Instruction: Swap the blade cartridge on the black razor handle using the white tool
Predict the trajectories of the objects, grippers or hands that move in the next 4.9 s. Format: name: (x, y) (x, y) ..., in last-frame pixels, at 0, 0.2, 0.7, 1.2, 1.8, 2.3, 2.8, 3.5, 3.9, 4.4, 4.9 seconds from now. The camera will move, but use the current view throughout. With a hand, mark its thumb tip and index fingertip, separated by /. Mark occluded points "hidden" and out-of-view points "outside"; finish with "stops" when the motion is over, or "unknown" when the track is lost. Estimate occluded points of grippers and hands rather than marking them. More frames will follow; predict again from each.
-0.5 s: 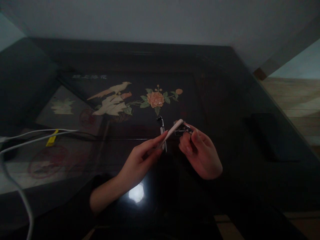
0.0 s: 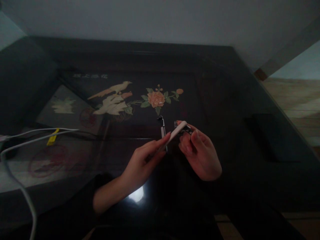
white stick tool: (173, 135) (174, 136) (179, 142) (176, 137) (173, 136) (178, 141) (175, 137) (172, 135) (176, 138) stops
left hand: (163, 153)/(169, 134) (164, 153)/(171, 135) (166, 159)/(175, 139) (163, 154)/(172, 136) (162, 152)/(169, 134) (166, 158)/(175, 140) (163, 153)/(171, 136) (163, 153)/(169, 134) (166, 156)/(172, 137) stops

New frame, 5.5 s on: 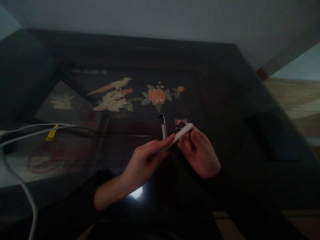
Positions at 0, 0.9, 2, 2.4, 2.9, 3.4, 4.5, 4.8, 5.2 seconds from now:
white stick tool: (178, 137) (176, 135) (180, 138) (176, 135) (172, 131) (176, 134) (177, 136) (173, 132) (178, 136)
left hand: (166, 153)/(174, 135) (165, 152)/(173, 134) (168, 155)/(176, 136) (165, 151)/(172, 133) (163, 148)/(168, 130) (166, 152)/(172, 133) (165, 151)/(173, 133) (163, 148)/(169, 131) (166, 152)/(174, 135)
right hand: (191, 127)/(179, 127) (192, 127)/(179, 124) (194, 128)/(181, 122) (195, 125)/(179, 125) (197, 125)/(189, 136) (193, 126)/(180, 122) (193, 126)/(180, 126) (194, 126)/(182, 125) (194, 126)/(181, 122)

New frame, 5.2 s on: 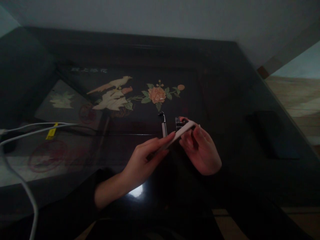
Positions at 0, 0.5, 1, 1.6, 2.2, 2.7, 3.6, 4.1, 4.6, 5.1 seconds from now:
white stick tool: (178, 135) (178, 135) (177, 134) (180, 136) (173, 131) (180, 137) (174, 131) (180, 137) (175, 132) (173, 130)

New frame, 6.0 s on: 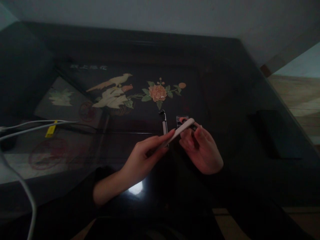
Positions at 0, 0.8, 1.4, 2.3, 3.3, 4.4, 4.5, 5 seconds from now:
white stick tool: (178, 132) (176, 131) (179, 133) (176, 130) (174, 128) (175, 129) (172, 127) (174, 129)

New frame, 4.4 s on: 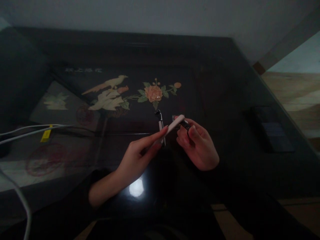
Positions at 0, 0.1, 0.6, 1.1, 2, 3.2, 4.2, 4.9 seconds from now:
white stick tool: (170, 128) (168, 126) (170, 128) (175, 134) (168, 127) (168, 126) (169, 127) (175, 133)
left hand: (160, 145)/(166, 128) (159, 143)/(165, 127) (160, 146)/(166, 129) (164, 151)/(172, 133) (160, 145)/(165, 128) (159, 143)/(165, 126) (160, 144)/(167, 127) (164, 150)/(172, 131)

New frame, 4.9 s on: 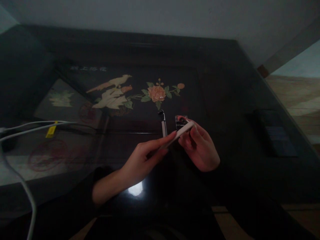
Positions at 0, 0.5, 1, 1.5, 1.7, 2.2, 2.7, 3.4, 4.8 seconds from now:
white stick tool: (178, 134) (176, 131) (171, 126) (175, 129) (179, 134) (173, 128) (174, 129) (177, 132) (175, 129)
left hand: (167, 150)/(175, 132) (164, 146)/(173, 130) (162, 142)/(168, 126) (164, 147)/(172, 129) (167, 150)/(176, 132) (163, 144)/(171, 127) (164, 145)/(171, 128) (165, 148)/(174, 131) (163, 145)/(172, 128)

